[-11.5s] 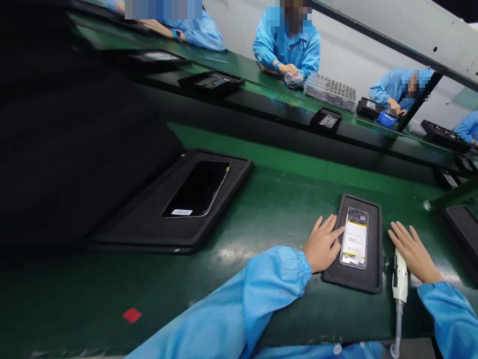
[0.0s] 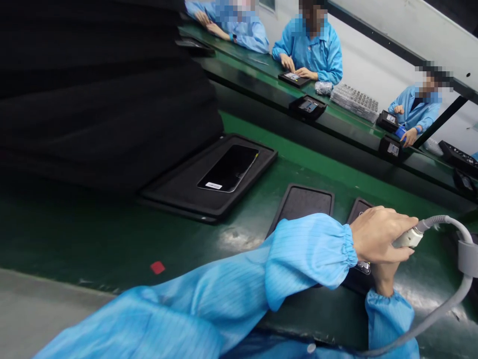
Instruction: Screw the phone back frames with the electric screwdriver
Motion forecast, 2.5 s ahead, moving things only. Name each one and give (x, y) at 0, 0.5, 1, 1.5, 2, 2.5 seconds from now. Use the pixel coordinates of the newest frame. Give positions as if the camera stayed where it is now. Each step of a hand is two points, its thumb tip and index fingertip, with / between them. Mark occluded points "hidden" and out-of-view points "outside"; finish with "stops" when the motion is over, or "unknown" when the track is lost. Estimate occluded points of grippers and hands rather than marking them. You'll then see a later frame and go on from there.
cream electric screwdriver: (402, 240) (405, 243) (405, 245) (401, 247) (445, 274) (461, 282)
left hand: (411, 254)/(417, 229) (411, 258)/(417, 232) (410, 260)/(416, 232) (352, 233)/(356, 232) (372, 273)/(374, 273) (376, 279)/(365, 271)

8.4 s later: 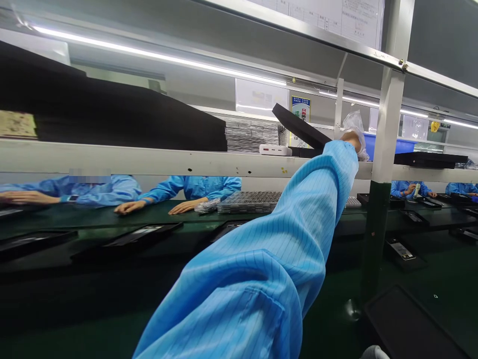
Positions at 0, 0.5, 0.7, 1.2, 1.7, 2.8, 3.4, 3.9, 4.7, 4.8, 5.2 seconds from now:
small clear plastic bag: hidden (356, 135) (334, 113) hidden hidden hidden hidden hidden hidden hidden hidden

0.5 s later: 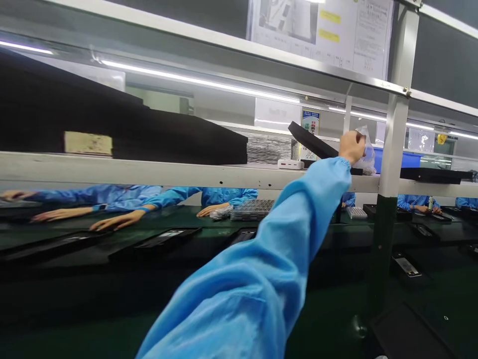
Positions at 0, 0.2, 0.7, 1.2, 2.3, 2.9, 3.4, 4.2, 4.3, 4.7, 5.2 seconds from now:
small clear plastic bag: (364, 151) (347, 140) hidden hidden hidden hidden hidden hidden hidden hidden hidden
left hand: (367, 134)/(367, 141) (330, 151)/(321, 170) unknown

